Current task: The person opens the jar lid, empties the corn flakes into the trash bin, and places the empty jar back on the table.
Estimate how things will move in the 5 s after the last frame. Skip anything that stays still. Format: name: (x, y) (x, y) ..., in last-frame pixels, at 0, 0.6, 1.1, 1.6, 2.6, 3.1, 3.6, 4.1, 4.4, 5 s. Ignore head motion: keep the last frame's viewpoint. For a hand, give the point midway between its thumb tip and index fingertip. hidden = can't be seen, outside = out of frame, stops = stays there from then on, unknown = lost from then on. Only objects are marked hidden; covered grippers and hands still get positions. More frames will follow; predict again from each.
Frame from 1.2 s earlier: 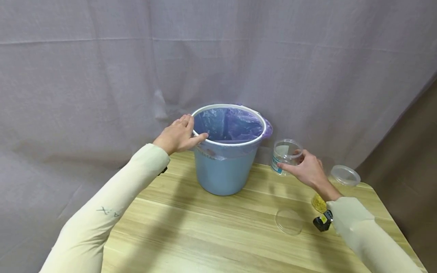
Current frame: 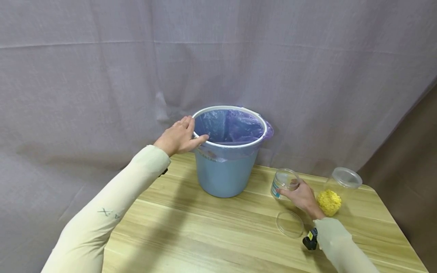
tall clear jar of corn flakes: (337, 193) (337, 193) (337, 193) (337, 193) (336, 193) (335, 193) (336, 191) (327, 189) (314, 189) (278, 199)
clear round plastic lid: (347, 177) (347, 177) (347, 177) (347, 177) (347, 177) (347, 177) (345, 173) (335, 169) (322, 167) (282, 176)
right hand: (291, 185) (294, 188) (308, 195) (334, 209) (342, 194) (339, 191) (338, 190) (330, 190) (317, 189) (282, 197)

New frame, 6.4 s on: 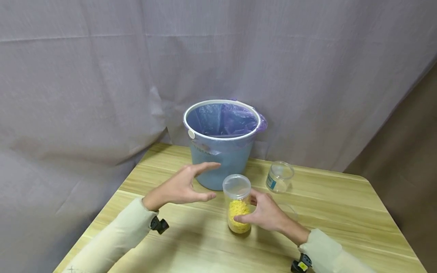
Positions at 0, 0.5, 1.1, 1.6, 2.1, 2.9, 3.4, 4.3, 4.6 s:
clear round plastic lid: (237, 185) (231, 189) (230, 190) (231, 186) (231, 185) (229, 189) (232, 186) (231, 191) (231, 189)
left hand: (225, 179) (242, 189) (243, 192) (243, 187) (242, 185) (236, 188) stops

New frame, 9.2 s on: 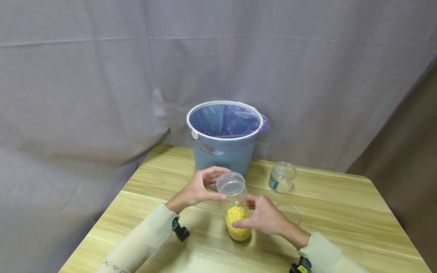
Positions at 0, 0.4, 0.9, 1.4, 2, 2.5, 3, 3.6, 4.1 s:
tall clear jar of corn flakes: (237, 212) (248, 210) (265, 206) (280, 202) (285, 202) (284, 195) (288, 178) (294, 151) (291, 125)
clear round plastic lid: (231, 184) (223, 178) (225, 184) (238, 201) (240, 208) (241, 212) stops
left hand: (237, 184) (230, 179) (231, 185) (245, 201) (247, 209) (244, 209) (216, 189) (189, 134) (203, 115)
right hand: (241, 210) (251, 209) (270, 205) (285, 202) (290, 202) (289, 195) (293, 180) (298, 153) (297, 131)

